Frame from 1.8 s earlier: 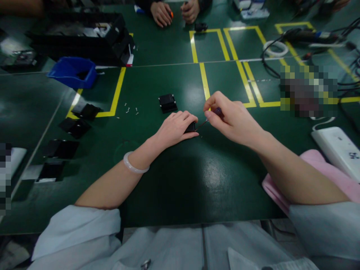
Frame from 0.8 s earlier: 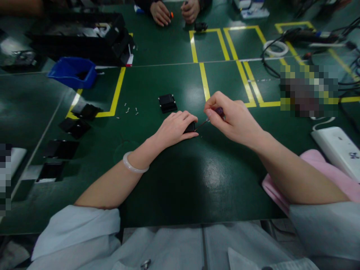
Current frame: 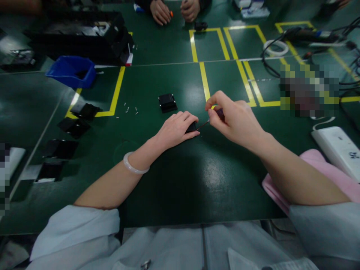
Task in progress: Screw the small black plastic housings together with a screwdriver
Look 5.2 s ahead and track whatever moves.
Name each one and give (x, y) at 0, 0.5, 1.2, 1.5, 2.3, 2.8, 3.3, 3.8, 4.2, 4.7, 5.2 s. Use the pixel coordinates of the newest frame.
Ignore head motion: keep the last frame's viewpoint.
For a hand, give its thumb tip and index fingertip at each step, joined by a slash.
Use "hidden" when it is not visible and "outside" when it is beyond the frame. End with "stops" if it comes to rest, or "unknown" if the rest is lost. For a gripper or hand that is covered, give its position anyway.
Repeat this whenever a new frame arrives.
purple-handled screwdriver: (214, 116) (212, 116) (212, 116) (213, 116) (214, 114) (220, 110) (227, 99) (219, 103) (214, 109) (213, 110) (206, 111)
tiny silver screw: hidden hidden hidden hidden hidden (198, 125) (192, 113) (173, 112) (158, 111) (139, 110) (139, 110)
left hand: (199, 133)/(196, 124) (200, 134)/(196, 123) (200, 134)/(196, 123) (200, 134)/(196, 123) (199, 134)/(197, 122) (200, 131)/(198, 122) (187, 114)/(187, 115) (148, 111)/(139, 112) (170, 115)/(165, 107) (196, 134)/(195, 122) (199, 137)/(198, 125)
right hand: (210, 112)/(206, 110) (205, 115)/(203, 111) (207, 116)/(204, 110) (206, 114)/(204, 112) (209, 113)/(205, 109) (217, 103)/(212, 103) (229, 88)/(225, 92) (212, 96)/(217, 101) (208, 107)/(211, 108) (206, 107)/(207, 106) (200, 107)/(201, 103)

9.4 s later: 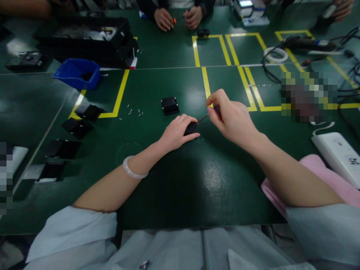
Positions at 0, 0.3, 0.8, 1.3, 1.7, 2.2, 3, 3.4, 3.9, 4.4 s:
purple-handled screwdriver: (210, 113) (210, 114) (206, 113) (202, 111) stops
right hand: (209, 109)/(207, 105) (206, 110)/(209, 109) (202, 107)/(204, 105) (198, 104)/(197, 101) (196, 107)/(195, 105) (197, 105)/(198, 103) stops

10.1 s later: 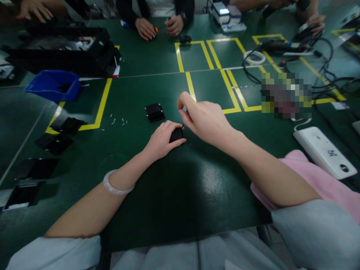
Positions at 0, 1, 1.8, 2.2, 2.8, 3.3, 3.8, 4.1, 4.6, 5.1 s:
purple-handled screwdriver: (186, 117) (193, 112) (199, 108) stops
small black plastic housing: (177, 135) (183, 132) (188, 131) stops
left hand: (186, 140)/(182, 130) (192, 137)/(189, 126) stops
right hand: (182, 109)/(178, 106) (187, 109)/(188, 108) (194, 102)/(192, 103) (196, 101)/(194, 99) (193, 102)/(194, 105) (193, 104)/(194, 105) (196, 103)/(191, 102) (193, 104)/(193, 105) (194, 104)/(191, 105) (195, 104)/(191, 103)

